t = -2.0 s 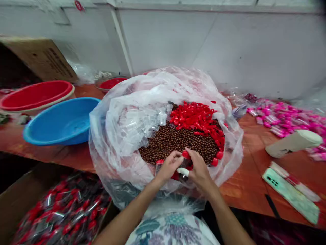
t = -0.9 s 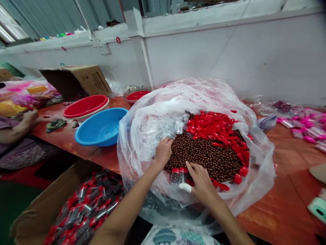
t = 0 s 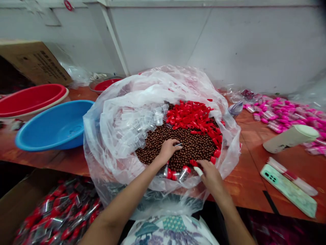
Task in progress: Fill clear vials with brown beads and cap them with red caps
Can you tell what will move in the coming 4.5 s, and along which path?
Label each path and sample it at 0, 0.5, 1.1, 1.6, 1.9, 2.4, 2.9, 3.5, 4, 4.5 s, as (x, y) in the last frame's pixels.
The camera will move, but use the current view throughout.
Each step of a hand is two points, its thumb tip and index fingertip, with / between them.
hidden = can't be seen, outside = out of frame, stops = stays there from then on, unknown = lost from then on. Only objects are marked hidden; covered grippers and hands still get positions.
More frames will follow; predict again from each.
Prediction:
clear vial: (178, 146) (184, 143) (179, 147) (177, 153) (179, 154) (181, 158) (179, 160) (180, 162) (181, 159) (174, 166)
red cap: (195, 163) (205, 154) (198, 157) (189, 147) (187, 148) (184, 149) (180, 149) (179, 151) (181, 150) (176, 157)
left hand: (182, 148)/(182, 143) (185, 148)/(185, 142) (179, 149)/(179, 144) (177, 154)/(179, 150) (178, 156)/(179, 150) (181, 160)/(183, 154) (180, 161)/(181, 154) (180, 163)/(182, 156) (177, 154)/(181, 154) (174, 149)/(182, 159)
right hand: (198, 168)/(195, 163) (205, 160)/(212, 148) (202, 157)/(205, 155) (193, 153)/(192, 146) (192, 151)/(189, 147) (189, 154)/(188, 147) (188, 159)/(184, 149) (188, 159)/(183, 152) (181, 166)/(183, 149) (176, 171)/(178, 153)

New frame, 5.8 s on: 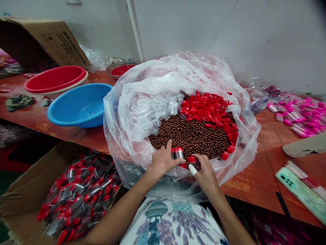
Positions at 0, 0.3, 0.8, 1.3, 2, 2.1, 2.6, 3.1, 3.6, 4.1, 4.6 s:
bunch of filled red-capped vials: (178, 155) (180, 157) (177, 160) (179, 148) (177, 146) (176, 147) (95, 169) hidden hidden hidden hidden
filled vial with red cap: hidden hidden hidden hidden (183, 168) (183, 168) (183, 168) (181, 167) (179, 166) (178, 160) (73, 166)
left hand: (184, 160)/(170, 140) (179, 162)/(177, 145) (177, 169)/(175, 148) (179, 154)/(175, 138) (180, 152)/(175, 137) (181, 152)/(175, 137) (99, 177)/(89, 158) (79, 182)/(78, 178) (155, 168)/(160, 164) (176, 161)/(178, 151) (67, 165)/(66, 157)
right hand: (192, 164)/(192, 154) (191, 170)/(188, 158) (192, 175)/(182, 158) (183, 158)/(184, 140) (184, 151)/(183, 138) (183, 151)/(183, 138) (110, 172)/(99, 155) (144, 168)/(140, 161) (193, 171)/(181, 161) (184, 162)/(178, 152) (169, 172)/(159, 165)

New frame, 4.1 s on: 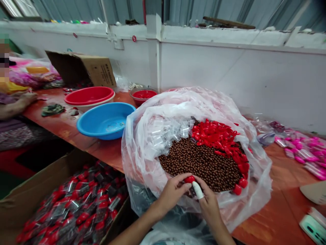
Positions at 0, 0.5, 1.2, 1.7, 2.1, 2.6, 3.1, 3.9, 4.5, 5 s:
filled vial with red cap: (191, 185) (95, 175) hidden hidden hidden hidden hidden hidden hidden hidden
clear vial: hidden hidden hidden (181, 164) (197, 164) (200, 161) (198, 157) (195, 162) (195, 171) (198, 171)
red cap: hidden hidden hidden (219, 158) (219, 177) (208, 181) (210, 173) (210, 164) (201, 165) (200, 165)
left hand: (191, 185)/(193, 175) (94, 173)/(92, 165) (152, 151)/(160, 149) (184, 162)/(184, 162) (201, 161)/(200, 162) (205, 159)/(204, 160) (201, 156)/(201, 152) (198, 163)/(198, 157) (201, 171)/(201, 164) (204, 170)/(204, 166)
right hand: (198, 188)/(192, 176) (182, 198)/(173, 188) (233, 164)/(226, 153) (225, 162)/(221, 155) (221, 175)/(228, 166) (214, 183)/(209, 174) (219, 177)/(218, 164) (218, 166)/(213, 160) (210, 170)/(205, 160) (201, 177)/(205, 162)

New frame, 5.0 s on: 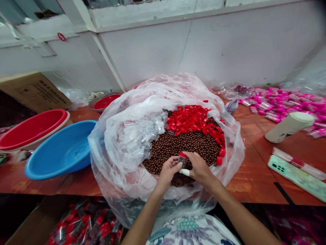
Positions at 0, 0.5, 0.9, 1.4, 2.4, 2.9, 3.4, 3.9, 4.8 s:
clear vial: (182, 162) (177, 167) (181, 168) (181, 173) (196, 173) stops
red cap: (183, 155) (181, 158) (181, 159) (181, 165) (193, 165) stops
clear vial: hidden hidden hidden hidden (150, 149) (168, 153) (183, 147) (182, 146) (183, 157)
red cap: hidden hidden hidden hidden hidden hidden (207, 145) (203, 152) (192, 147)
left hand: (182, 163)/(183, 158) (172, 155)/(180, 153) (175, 154)/(187, 157) (178, 159)/(185, 155) (150, 151)/(153, 144) (166, 153)/(168, 148) (182, 150)/(182, 146) (183, 148)/(178, 141) (183, 161)/(182, 153)
right hand: (184, 168)/(182, 153) (189, 166)/(188, 160) (180, 177)/(181, 156) (180, 179)/(178, 162) (196, 149)/(188, 141) (186, 133)/(182, 128) (206, 152)/(205, 144) (203, 153)/(203, 145) (196, 150)/(193, 143)

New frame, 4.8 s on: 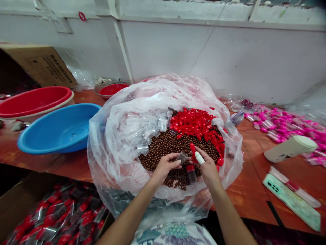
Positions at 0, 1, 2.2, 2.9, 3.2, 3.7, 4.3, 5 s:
clear vial: (182, 159) (183, 164) (185, 168) (179, 177) (178, 177) (180, 175) (184, 164) (182, 159)
red cap: (193, 150) (182, 155) (186, 156) (183, 167) (182, 168) (183, 166) (181, 156) (180, 152)
left hand: (182, 162)/(182, 154) (186, 167)/(186, 160) (186, 169)/(187, 162) (175, 156)/(185, 163) (178, 159)/(183, 166) (177, 160)/(183, 167) (170, 155)/(172, 154) (144, 150)/(149, 143)
right hand: (197, 153)/(194, 146) (190, 161)/(188, 154) (193, 167)/(189, 156) (181, 182)/(179, 165) (179, 183)/(180, 161) (179, 180)/(179, 162) (186, 172)/(187, 160) (182, 164)/(182, 153)

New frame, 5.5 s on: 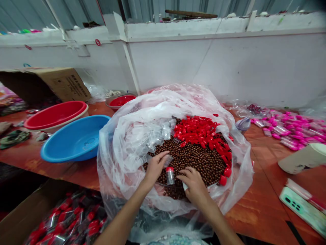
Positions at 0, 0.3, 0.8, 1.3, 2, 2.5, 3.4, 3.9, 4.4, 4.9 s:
clear vial: (167, 160) (177, 161) (186, 153) (188, 154) (180, 159) (193, 176) (190, 178) (187, 177) (187, 181) (187, 181)
red cap: hidden hidden hidden hidden (220, 173) (204, 172) (191, 168) (189, 166) (185, 171) (185, 170)
red cap: hidden hidden hidden hidden hidden (206, 165) (198, 167) (204, 159) stops
left hand: (167, 157)/(169, 152) (179, 162)/(178, 155) (190, 155)/(188, 151) (188, 155)/(185, 148) (182, 164)/(183, 155) (192, 176)/(194, 171) (193, 178)/(190, 174) (192, 175)/(189, 171) (194, 185)/(196, 178) (177, 165)/(192, 173)
right hand: (189, 186)/(176, 177) (220, 179)/(211, 168) (224, 178)/(223, 169) (223, 182)/(224, 176) (221, 182)/(223, 168) (200, 176)/(200, 164) (194, 181)/(192, 174) (195, 179)/(190, 166) (195, 180)/(188, 171) (189, 187)/(188, 170)

